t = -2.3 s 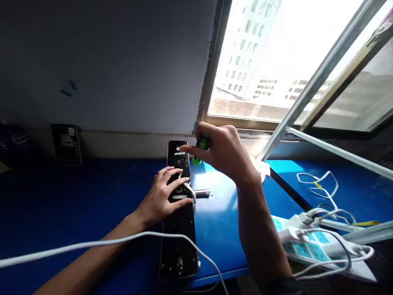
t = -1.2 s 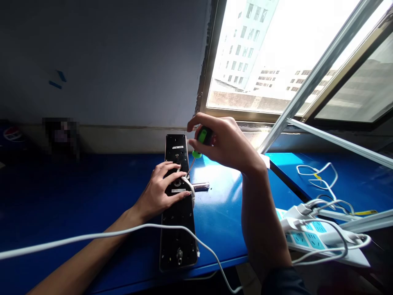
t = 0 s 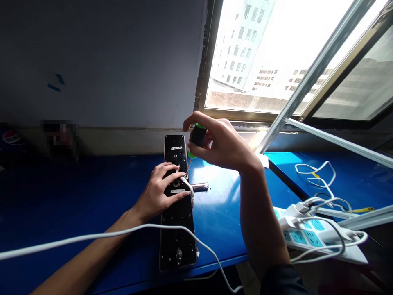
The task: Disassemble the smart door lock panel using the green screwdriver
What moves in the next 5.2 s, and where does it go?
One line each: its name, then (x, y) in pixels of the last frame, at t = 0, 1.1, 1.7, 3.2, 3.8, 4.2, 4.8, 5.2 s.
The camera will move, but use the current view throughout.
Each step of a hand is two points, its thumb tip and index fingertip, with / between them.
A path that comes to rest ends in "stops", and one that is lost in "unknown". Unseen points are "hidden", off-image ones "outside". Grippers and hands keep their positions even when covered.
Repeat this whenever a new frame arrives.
green and black screwdriver: (194, 147) (237, 148) (243, 149) (243, 150) (239, 151) (231, 152) (206, 151) (181, 146)
small black screw: hidden (212, 188) (214, 186) hidden hidden (211, 205) stops
left hand: (186, 192)/(185, 175) (206, 182)/(207, 186) (211, 186)/(211, 188) (209, 203)/(216, 194) (208, 216)/(215, 205) (212, 207)/(213, 199) (174, 187)/(178, 177) (169, 192)/(172, 176)
right hand: (190, 146)/(184, 135) (237, 147)/(231, 138) (243, 148)/(237, 139) (243, 150)/(238, 140) (238, 150)/(232, 141) (230, 152)/(224, 142) (204, 154)/(202, 141) (181, 147)/(173, 132)

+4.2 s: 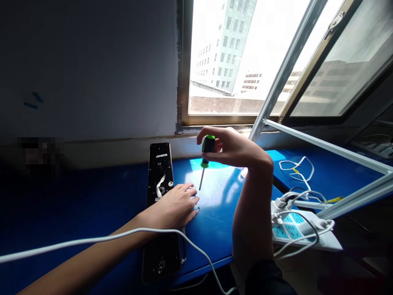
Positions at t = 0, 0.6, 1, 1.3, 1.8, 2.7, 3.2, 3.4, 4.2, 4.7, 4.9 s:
green and black screwdriver: (206, 157) (180, 159) (152, 157) (140, 163) (138, 165) (152, 168) (146, 166) stops
left hand: (198, 212)/(199, 203) (157, 196)/(161, 185) (154, 201)/(156, 185) (153, 201)/(156, 187) (154, 202)/(155, 191) (154, 202)/(157, 187) (154, 202)/(156, 189) (155, 201)/(156, 188) (156, 202)/(154, 181) stops
right hand: (205, 158)/(200, 148) (177, 163)/(176, 150) (152, 158)/(144, 144) (143, 163)/(130, 152) (141, 166)/(129, 158) (145, 172)/(147, 149) (135, 170)/(141, 143) (130, 169)/(138, 145) (140, 167)/(137, 144) (148, 168)/(136, 147) (141, 166)/(137, 151)

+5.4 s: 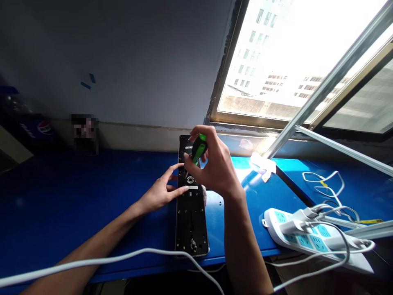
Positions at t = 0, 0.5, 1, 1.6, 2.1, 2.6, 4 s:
green and black screwdriver: (196, 153) (197, 154) (196, 154) (198, 154) (209, 153) (240, 158) (253, 178)
small black screw: hidden hidden hidden hidden hidden (197, 184) (224, 197)
left hand: (187, 187)/(182, 165) (188, 187)/(183, 164) (188, 187)/(182, 165) (189, 187)/(183, 165) (187, 187)/(186, 174) (194, 184)/(197, 183) (216, 193)/(216, 200)
right hand: (189, 157)/(191, 136) (192, 155)/(190, 137) (192, 157)/(190, 136) (195, 156)/(191, 132) (207, 154)/(207, 132) (236, 156)/(250, 136) (251, 178)/(247, 160)

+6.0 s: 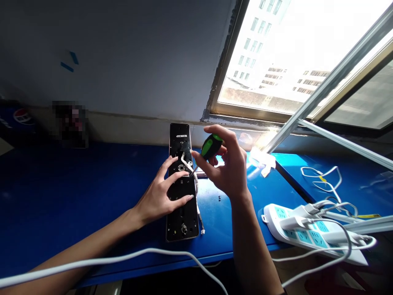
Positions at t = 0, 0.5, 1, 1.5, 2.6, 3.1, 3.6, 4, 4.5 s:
right hand: (196, 154)/(204, 131) (195, 159)/(197, 128) (204, 157)/(208, 125) (203, 157)/(209, 128) (200, 157)/(198, 132) (201, 158)/(200, 136) (199, 156)/(204, 138) (202, 156)/(206, 135) (201, 159)/(207, 136)

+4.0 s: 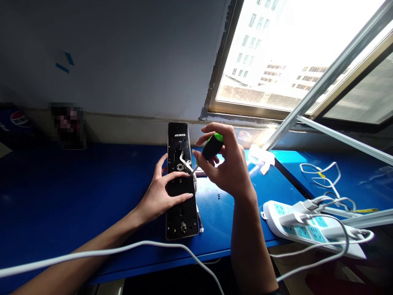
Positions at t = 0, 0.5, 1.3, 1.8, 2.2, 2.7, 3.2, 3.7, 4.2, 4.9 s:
green and black screwdriver: (208, 152) (207, 152) (206, 153) (206, 152) (208, 153) (225, 151) (243, 163) (245, 164) (234, 159) (216, 157)
small black screw: hidden hidden hidden hidden hidden (189, 183) (223, 187) (220, 194) (218, 196) (218, 196)
right hand: (199, 155)/(203, 133) (198, 158)/(203, 134) (196, 156)/(201, 135) (200, 158)/(201, 133) (204, 156)/(207, 131) (219, 155)/(232, 128) (239, 161)/(235, 143) (242, 162)/(238, 144) (226, 160)/(236, 138) (210, 159)/(225, 132)

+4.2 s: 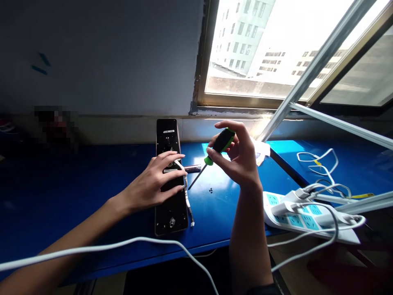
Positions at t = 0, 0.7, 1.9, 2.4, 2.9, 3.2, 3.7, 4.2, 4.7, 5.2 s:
green and black screwdriver: (215, 152) (193, 151) (155, 156) (152, 160) (156, 157) (149, 160) (157, 162) (160, 162) (161, 160) (163, 161)
black smart door lock panel: (170, 176) (170, 176) (166, 170) (162, 171) stops
left hand: (181, 186)/(188, 176) (172, 201)/(177, 174) (165, 194)/(164, 183) (165, 194)/(165, 178) stops
right hand: (208, 154)/(216, 129) (188, 154)/(200, 124) (141, 162)/(146, 132) (135, 163)/(139, 142) (145, 160)/(142, 139) (147, 165)/(135, 147) (155, 165)/(144, 145) (155, 168)/(151, 142) (160, 168)/(156, 139) (158, 167)/(156, 140)

